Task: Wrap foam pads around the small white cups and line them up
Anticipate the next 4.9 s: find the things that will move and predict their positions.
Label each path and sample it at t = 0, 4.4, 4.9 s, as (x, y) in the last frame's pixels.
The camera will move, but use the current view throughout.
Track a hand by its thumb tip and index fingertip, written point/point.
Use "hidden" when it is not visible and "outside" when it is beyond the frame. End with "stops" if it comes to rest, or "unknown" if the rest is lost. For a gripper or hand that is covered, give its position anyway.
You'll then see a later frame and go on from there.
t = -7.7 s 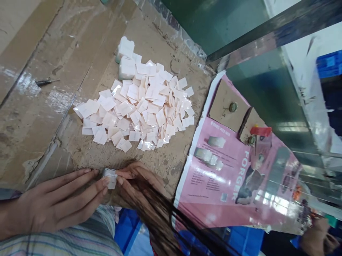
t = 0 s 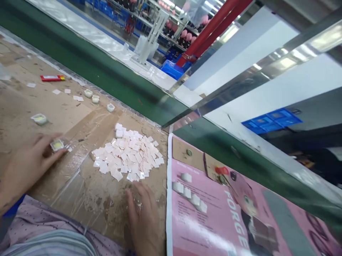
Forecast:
small white cup: (57, 145) (105, 201) (105, 202)
right hand: (132, 192)/(132, 184) (107, 217)/(101, 210) unknown

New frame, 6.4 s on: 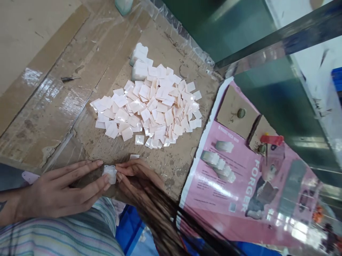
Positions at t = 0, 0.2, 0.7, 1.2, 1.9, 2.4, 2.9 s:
right hand: (118, 171)/(115, 174) (118, 174)/(116, 175) (115, 181)/(116, 171) (115, 182)/(116, 172) (113, 183)/(113, 174) (115, 180)/(113, 177) (115, 180)/(113, 177)

